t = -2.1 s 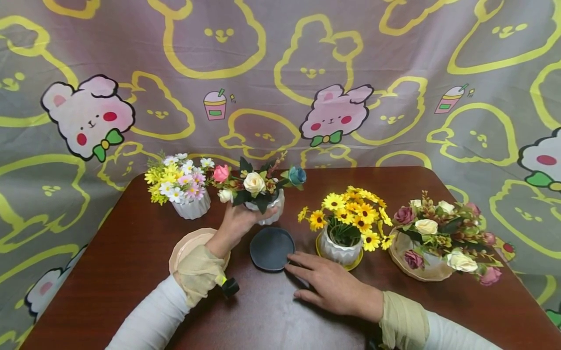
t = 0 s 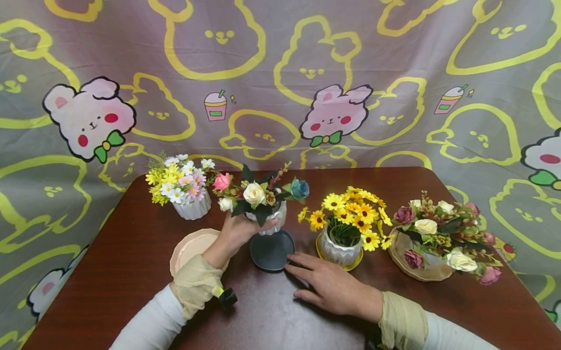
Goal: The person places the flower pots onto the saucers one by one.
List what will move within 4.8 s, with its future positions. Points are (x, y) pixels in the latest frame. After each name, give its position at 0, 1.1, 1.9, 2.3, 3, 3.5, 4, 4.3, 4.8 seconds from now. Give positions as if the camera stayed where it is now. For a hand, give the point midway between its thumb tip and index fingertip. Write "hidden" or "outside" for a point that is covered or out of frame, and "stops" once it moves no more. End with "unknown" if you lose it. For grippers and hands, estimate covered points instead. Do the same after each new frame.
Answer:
white pot with pink, cream and blue roses: (264, 203) (267, 208) (269, 211) (269, 212) (269, 215) (270, 217) (270, 220) stops
left hand: (268, 204) (272, 212) (275, 215) (275, 217) (275, 219) (276, 223) (277, 226) stops

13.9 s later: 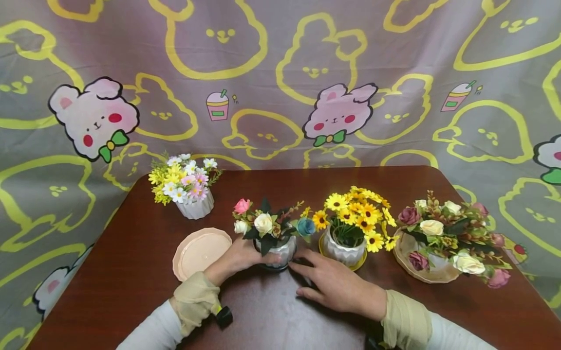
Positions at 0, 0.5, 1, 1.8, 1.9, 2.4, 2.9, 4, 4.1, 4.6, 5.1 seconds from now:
left hand: (278, 243) (276, 244) (273, 244) (253, 248) (249, 248) (223, 242) (180, 217) (198, 198) (198, 196) (195, 192) (186, 190)
right hand: (291, 280) (291, 280) (291, 280) (290, 279) (290, 279) (276, 288) (254, 300) (217, 300) stops

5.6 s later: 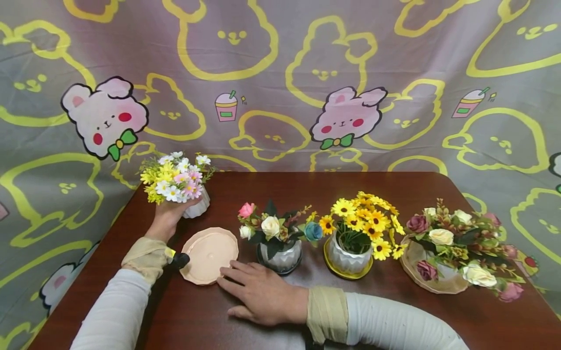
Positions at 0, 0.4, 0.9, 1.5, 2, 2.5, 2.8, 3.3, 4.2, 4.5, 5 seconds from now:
white pot with yellow, white and pink daisies: (181, 185) (175, 183) (172, 184) (170, 186) (171, 190) (169, 191) (168, 191) (170, 193) (170, 198) (171, 198) (173, 201)
left hand: (189, 188) (185, 187) (182, 187) (179, 189) (179, 192) (179, 192) (179, 191) (182, 193) (185, 198) (186, 201) (187, 204)

